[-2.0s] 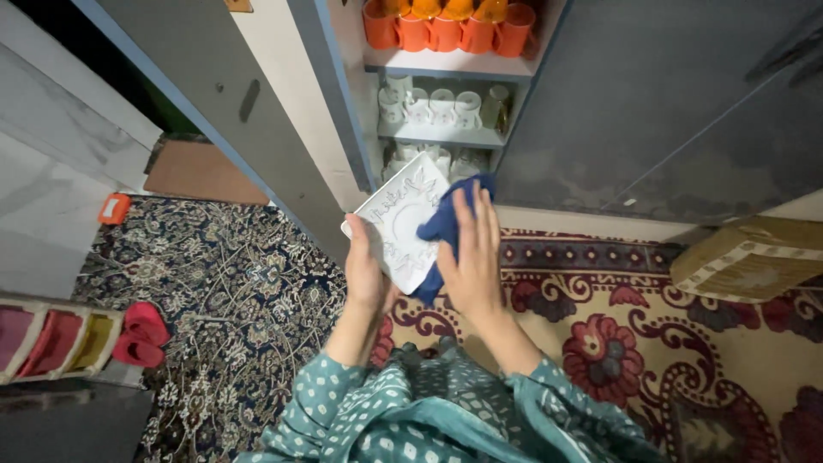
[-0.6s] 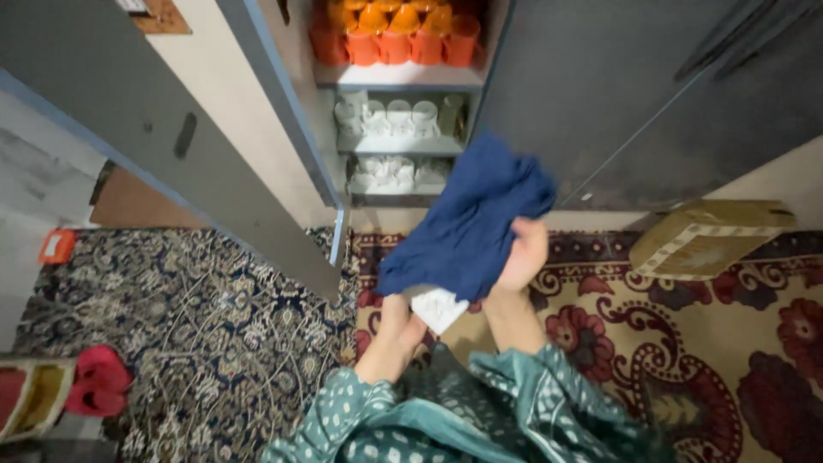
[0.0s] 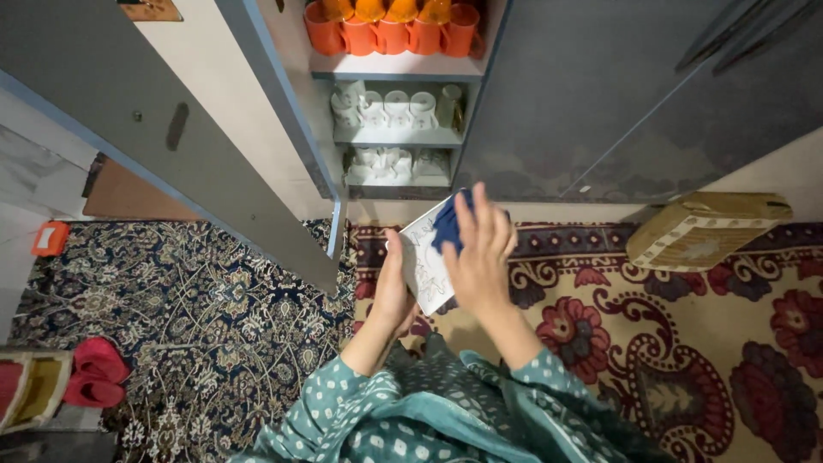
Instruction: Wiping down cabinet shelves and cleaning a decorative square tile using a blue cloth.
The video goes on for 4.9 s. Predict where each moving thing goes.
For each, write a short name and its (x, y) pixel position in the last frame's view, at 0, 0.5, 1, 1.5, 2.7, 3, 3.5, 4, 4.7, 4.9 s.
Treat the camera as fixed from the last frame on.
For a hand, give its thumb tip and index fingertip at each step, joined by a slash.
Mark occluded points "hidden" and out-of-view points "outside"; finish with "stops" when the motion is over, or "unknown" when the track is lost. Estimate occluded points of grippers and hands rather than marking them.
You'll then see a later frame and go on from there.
blue cloth: (450, 224) (407, 244) (407, 252) (388, 253) (400, 219) (395, 253) (405, 233) (415, 236) (460, 223) (474, 256)
white square patterned plate: (431, 257) (436, 233) (426, 229) (398, 229) (379, 247) (396, 220) (375, 228) (375, 233) (388, 238) (396, 237)
left hand: (386, 230)/(433, 223) (372, 228)/(417, 222) (356, 210)/(413, 225) (327, 213)/(377, 211) (323, 231)/(366, 213) (329, 223)/(343, 210) (310, 217)/(348, 199) (307, 221)/(354, 205) (316, 219)/(370, 203) (319, 216)/(375, 202)
right hand: (440, 252)/(454, 211) (405, 278)/(392, 236) (403, 283)/(381, 247) (384, 283)/(361, 247) (392, 257)/(392, 205) (409, 287)/(378, 247) (429, 257)/(390, 219) (421, 253)/(397, 219) (473, 236)/(463, 194) (467, 242)/(463, 217)

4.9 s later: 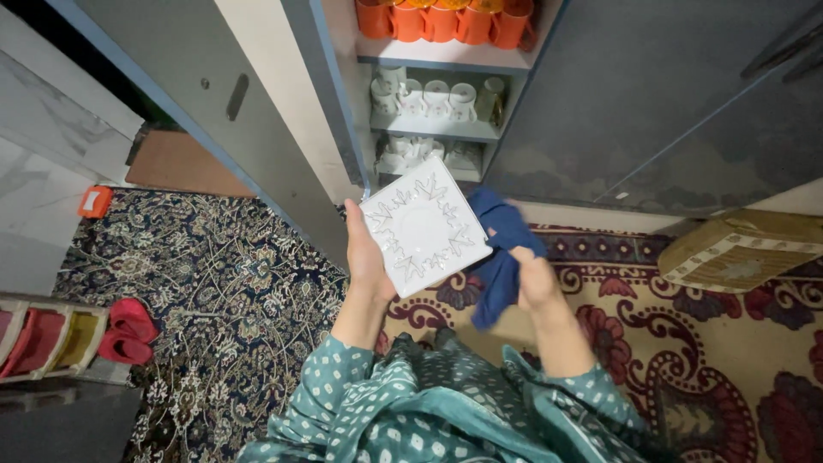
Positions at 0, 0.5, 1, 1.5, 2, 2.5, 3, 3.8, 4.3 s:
blue cloth: (503, 251) (458, 266) (417, 286) (413, 281) (430, 246) (383, 244) (396, 264) (377, 245) (378, 234)
white square patterned plate: (423, 228) (411, 244) (408, 236) (410, 230) (409, 234) (401, 215) (392, 224) (411, 252) (413, 245)
left hand: (348, 202)/(404, 191) (357, 207)/(419, 210) (370, 214)/(413, 207) (369, 211)/(416, 196) (364, 207)/(415, 197) (353, 209)/(399, 194) (344, 209)/(392, 191) (339, 226)/(387, 207) (336, 231)/(395, 203)
right hand: (497, 236)/(493, 210) (448, 270)/(443, 251) (434, 298)/(407, 253) (443, 292)/(411, 236) (430, 276)/(436, 206) (393, 273)/(372, 224) (400, 289)/(386, 242) (381, 261)/(364, 213) (374, 262)/(365, 215)

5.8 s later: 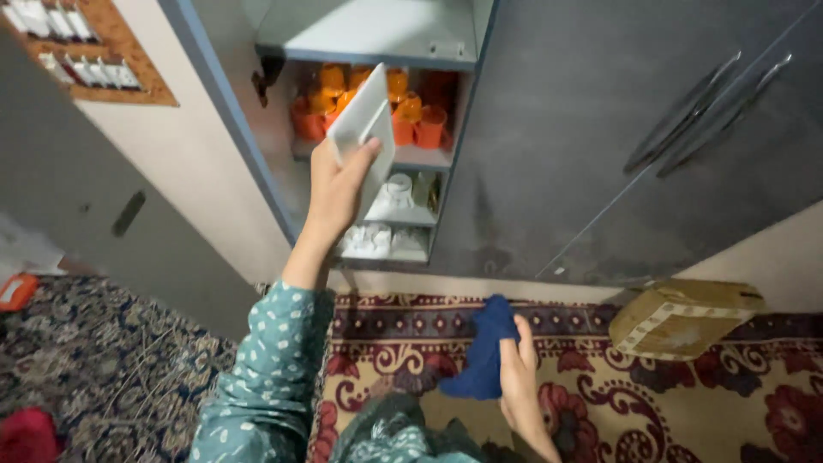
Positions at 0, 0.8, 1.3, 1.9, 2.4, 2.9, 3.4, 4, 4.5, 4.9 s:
blue cloth: (486, 352) (478, 288) (479, 292) (481, 294) (485, 311) (479, 327) (399, 351) (215, 413) (89, 397) (68, 327)
white square patterned plate: (365, 135) (432, 11) (446, 16) (442, 13) outside hidden hidden hidden hidden hidden
left hand: (373, 145)/(374, 130) (442, 34)/(469, 2) (461, 45)/(467, 38) (484, 42)/(476, 14) (465, 31)/outside (405, 205)/(389, 155) (332, 304)/(318, 270) (116, 414)/(101, 388) outside outside
right hand: (505, 327)/(502, 315) (496, 270)/(495, 262) (497, 269)/(500, 271) (496, 278)/(499, 271) (498, 293)/(505, 287) (492, 305)/(486, 291) (403, 316)/(395, 312) (211, 386)/(202, 381) (76, 370)/(71, 369) (59, 305)/(60, 298)

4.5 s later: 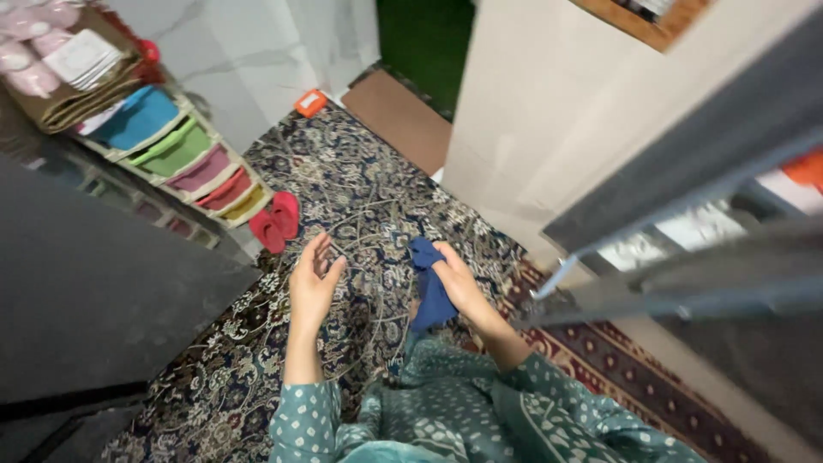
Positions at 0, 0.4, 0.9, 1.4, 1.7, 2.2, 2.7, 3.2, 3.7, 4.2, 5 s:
blue cloth: (430, 288) (412, 200) (419, 155) (384, 124) (382, 121) (377, 120) (390, 120) (460, 88) (474, 66) (471, 104) (432, 129)
white square patterned plate: (84, 58) (84, 58) (84, 58) (123, 75) (128, 82) (128, 76) outside outside (446, 61) (443, 73) (447, 106)
left hand: (343, 261)/(325, 235) (299, 202)/(286, 188) (126, 120)/(115, 115) (130, 121)/(119, 124) (132, 130)/(124, 132) (126, 119)/(125, 121) (185, 57)/(191, 60) (366, 33)/(366, 23) (438, 96)/(451, 108) (434, 105)/(446, 126) (424, 130)/(424, 160)
right hand: (432, 260)/(425, 254) (417, 179)/(417, 171) (424, 129)/(422, 127) (391, 100)/(391, 100) (390, 98)/(389, 98) (384, 97)/(380, 97) (398, 95)/(394, 93) (470, 70)/(485, 54) (479, 77)/(480, 43) (469, 107)/(477, 83) (418, 147)/(427, 124)

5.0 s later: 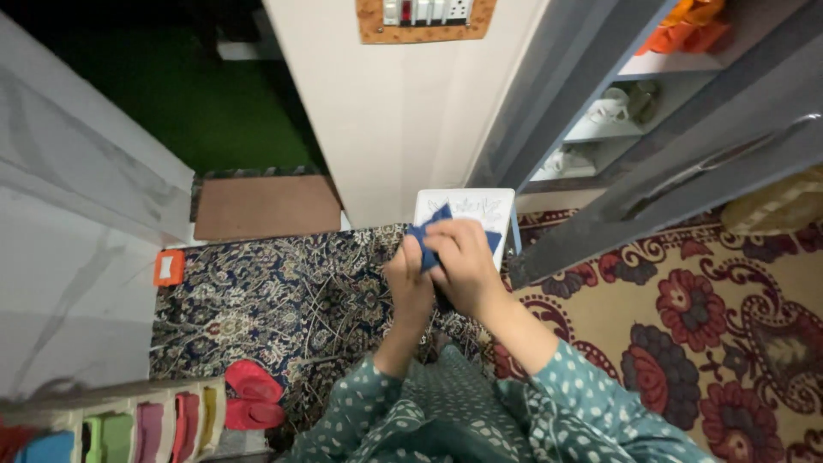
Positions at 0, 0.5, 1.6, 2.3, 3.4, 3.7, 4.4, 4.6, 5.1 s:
blue cloth: (435, 240) (468, 262) outside outside outside outside outside outside outside
white square patterned plate: (465, 225) (469, 234) outside outside outside outside outside outside outside
left hand: (413, 241)/(428, 262) (420, 245)/(444, 256) (777, 273)/(786, 280) outside outside outside outside outside outside
right hand: (434, 264)/(431, 241) (467, 277)/(467, 259) outside outside outside outside outside outside outside

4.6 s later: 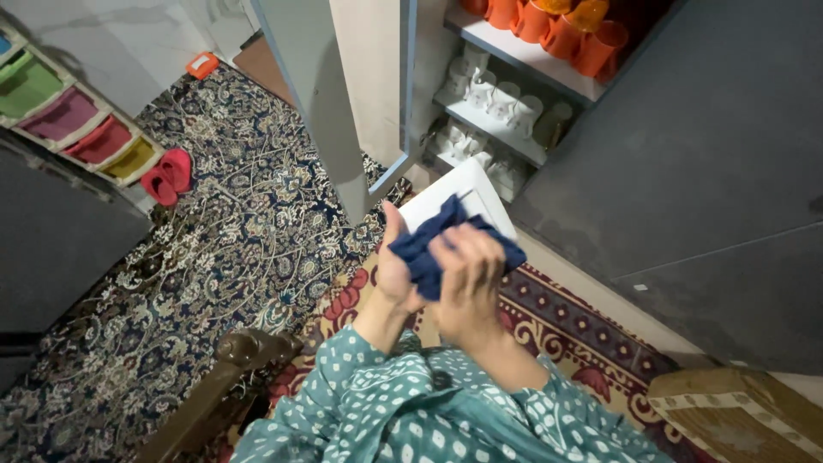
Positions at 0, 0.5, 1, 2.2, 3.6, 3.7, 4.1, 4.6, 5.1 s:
blue cloth: (437, 247) (462, 201) (421, 232) (449, 234) (391, 294) (412, 280) (375, 254) (413, 256) (413, 261)
white square patterned plate: (457, 216) (448, 264) (456, 201) (454, 282) (408, 239) (401, 241) (413, 235) (404, 255) (420, 254)
left hand: (388, 210)/(458, 211) (404, 227)/(464, 220) (387, 211)/(444, 198) (422, 233)/(470, 233) (375, 207)/(421, 201) (369, 208)/(417, 199) (361, 215)/(416, 197) (382, 223)/(430, 202) (391, 232)/(435, 209)
right hand: (431, 267)/(450, 235) (453, 223)/(471, 186) (427, 239)/(430, 199) (452, 242)/(449, 211) (404, 296)/(401, 269) (404, 287)/(421, 254) (372, 275)/(363, 240) (416, 256)/(411, 217) (418, 262)/(412, 223)

